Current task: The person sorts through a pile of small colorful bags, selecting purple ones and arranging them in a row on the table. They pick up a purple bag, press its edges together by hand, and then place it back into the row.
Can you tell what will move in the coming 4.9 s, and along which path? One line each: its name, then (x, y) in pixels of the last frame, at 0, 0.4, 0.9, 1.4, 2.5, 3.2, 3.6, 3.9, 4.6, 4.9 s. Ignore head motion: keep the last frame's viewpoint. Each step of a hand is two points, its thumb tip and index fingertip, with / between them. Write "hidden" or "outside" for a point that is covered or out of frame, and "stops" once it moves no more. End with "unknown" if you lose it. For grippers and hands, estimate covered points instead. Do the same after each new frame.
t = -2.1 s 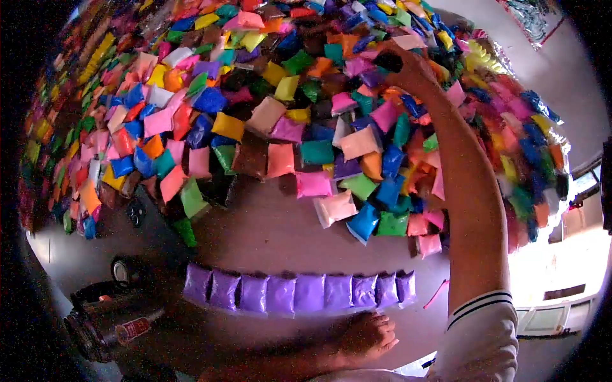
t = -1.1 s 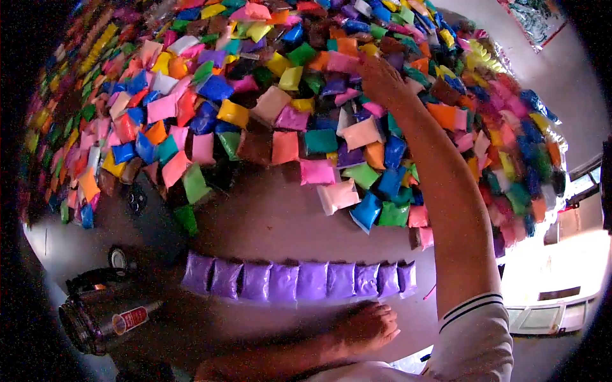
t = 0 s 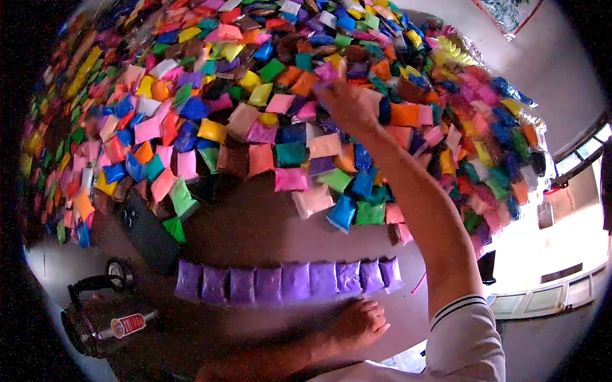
purple bag: (323, 88) (374, 101) (398, 236) (402, 300) (401, 312) (401, 310) (400, 313) (403, 319) (399, 316) (426, 288)
left hand: (386, 327)/(375, 327) (384, 328)/(372, 327) (383, 327)/(376, 325) (402, 327)/(399, 319) (398, 325)/(393, 316) (397, 329)/(396, 315) (394, 326)/(390, 317) (398, 329)/(391, 321) (398, 332)/(387, 324) (392, 330)/(381, 325)
right hand: (321, 101)/(328, 91) (384, 88)/(372, 93) (404, 233)/(392, 233) (414, 299)/(400, 293) (398, 315)/(394, 309) (403, 314)/(393, 313) (401, 317)/(390, 310) (422, 320)/(396, 309) (399, 324)/(393, 314) (424, 292)/(424, 287)

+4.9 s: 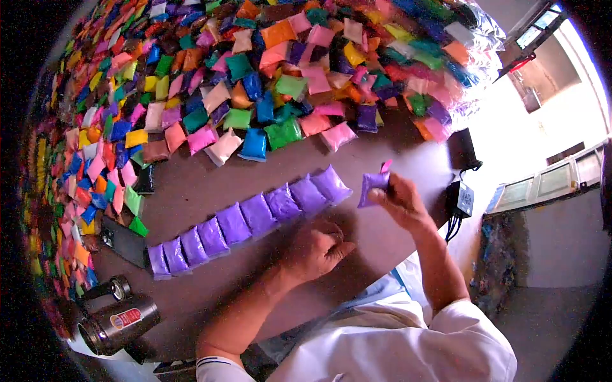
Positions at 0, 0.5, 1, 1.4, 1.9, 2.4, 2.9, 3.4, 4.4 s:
purple bag: (373, 188) (348, 169) (344, 172) hidden hidden hidden hidden hidden (354, 172)
purple bag: hidden hidden (106, 116) (106, 116) (106, 116) (106, 113) (117, 97) (289, 134) (355, 229)
left hand: (350, 247)/(339, 245) (348, 246)/(334, 247) (345, 248)/(331, 247) (345, 246)/(334, 243) (342, 254)/(330, 253) (333, 260)/(321, 259) (333, 255)/(322, 256) unknown
right hand: (370, 193)/(373, 188) (357, 169)/(359, 150) (351, 175)/(352, 165) (275, 165)/(273, 158) (114, 124)/(114, 120) (109, 111)/(105, 108) (118, 109)/(120, 91) (272, 141)/(276, 134) (352, 235)/(350, 225)

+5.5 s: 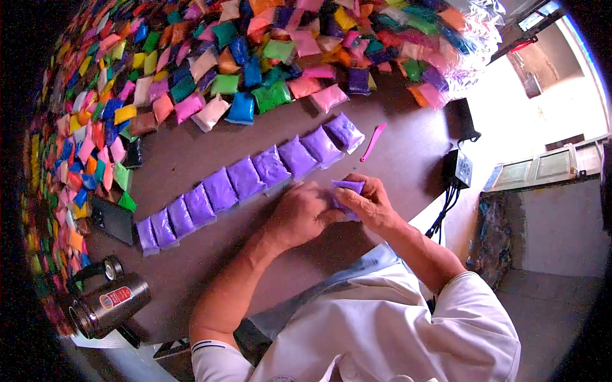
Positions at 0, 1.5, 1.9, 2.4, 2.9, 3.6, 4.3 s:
purple bag: (348, 196) (353, 194) (353, 193) (353, 201) (345, 195) (340, 218) (340, 284)
pink plastic tool: (373, 142) (373, 142) (373, 142) (373, 142) (373, 142) (373, 142) (381, 154)
left hand: (342, 215)/(335, 202) (340, 204)/(332, 198) (346, 210)/(337, 200) (344, 209)/(338, 197) (341, 208)/(335, 199) (334, 228)/(318, 235) (334, 293)/(341, 297)
right hand: (340, 194)/(335, 193) (368, 191)/(339, 183) (353, 200)/(341, 195) (363, 205)/(340, 192) (349, 192)/(343, 188) (377, 151)/(381, 150) (397, 159)/(398, 157)

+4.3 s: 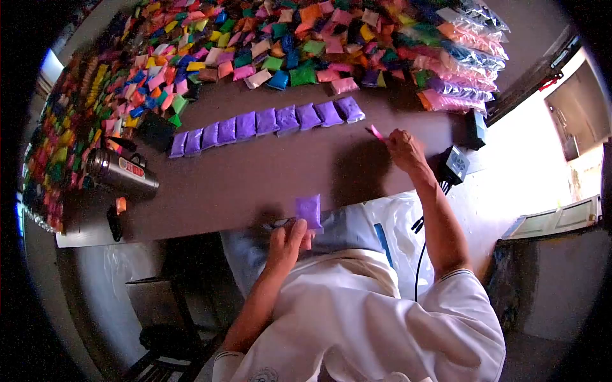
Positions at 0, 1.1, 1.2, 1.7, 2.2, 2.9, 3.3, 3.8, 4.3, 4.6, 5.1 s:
purple bag: (308, 211) (299, 204) (300, 205) (299, 205) (300, 207) (300, 211) (306, 210) (296, 204) stops
pink plastic tool: (379, 135) (304, 203) (302, 199) (298, 200) (300, 196) (300, 171) (291, 187) (300, 176) (298, 195) (295, 205) (301, 183)
left hand: (300, 219)/(309, 236) (297, 215)/(305, 226) (295, 214)/(304, 226) (295, 211)/(305, 226) (296, 217)/(306, 232) (299, 218)/(304, 231) (307, 221)/(309, 228) (288, 218)/(305, 218) (290, 216)/(304, 221) (292, 215)/(306, 225) (292, 215)/(303, 229)
right hand: (391, 139)/(394, 140) (314, 202)/(319, 195) (313, 197)/(320, 191) (308, 201)/(314, 193) (307, 192)/(313, 186) (306, 182)/(316, 174) (301, 199)/(311, 192) (303, 196)/(303, 189) (309, 202)/(316, 197) (303, 206)/(314, 202) (305, 189)/(318, 185)

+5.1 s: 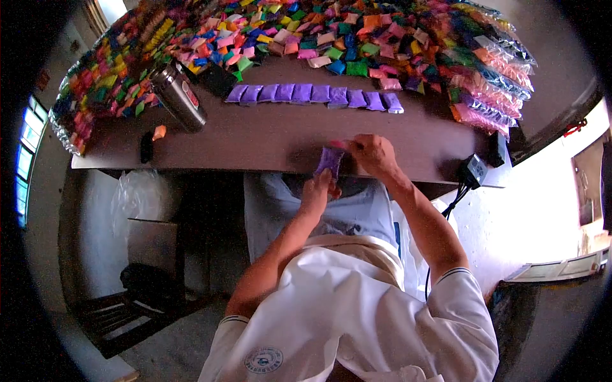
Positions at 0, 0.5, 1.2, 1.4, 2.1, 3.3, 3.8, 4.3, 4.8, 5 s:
purple bag: (329, 162) (328, 163) (327, 162) (323, 163) (328, 160) (420, 119) (407, 107) stops
pink plastic tool: (341, 144) (349, 140) (327, 162) (325, 163) (331, 151) hidden (428, 154) stops
left hand: (327, 168)/(332, 187) (325, 168)/(329, 189) (327, 170)/(330, 192) (332, 169)/(329, 185) (327, 166)/(328, 186) (366, 148)/(362, 168) (326, 106)/(325, 126) (328, 118)/(323, 130) stops
right hand: (345, 147)/(355, 150) (350, 143)/(359, 145) (335, 159)/(344, 159) (328, 160)/(340, 159) (340, 152)/(352, 154) (421, 116)/(420, 116) (411, 104)/(413, 106) (395, 101)/(402, 93) (358, 93)/(358, 88) (351, 88)/(350, 82)

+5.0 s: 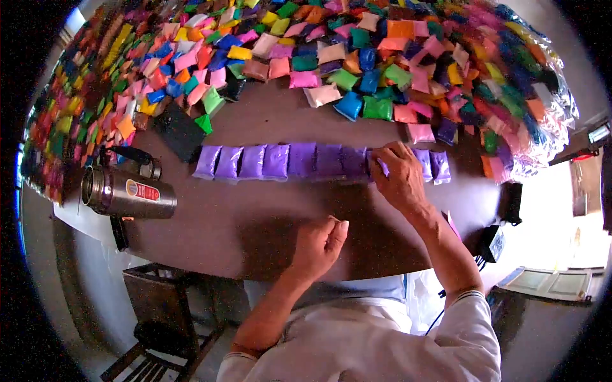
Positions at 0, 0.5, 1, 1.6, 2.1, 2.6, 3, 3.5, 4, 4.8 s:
purple bag: hidden hidden hidden hidden hidden hidden (259, 13) (266, 2) (275, 74) (270, 75)
left hand: (343, 225)/(338, 231) (343, 227)/(335, 233) (343, 229)/(337, 234) (366, 228)/(358, 230) (366, 234)/(356, 232) (363, 226)/(352, 227) (353, 214)/(344, 217) unknown
right hand: (376, 162)/(375, 153) (325, 163)/(324, 153) (278, 161)/(276, 151) (231, 167)/(232, 159) (244, 74)/(248, 72) (259, 10)/(258, 5) (256, 14)/(259, 10) (278, 6)/(279, 7) (289, 72)/(286, 58) (280, 76)/(279, 60)

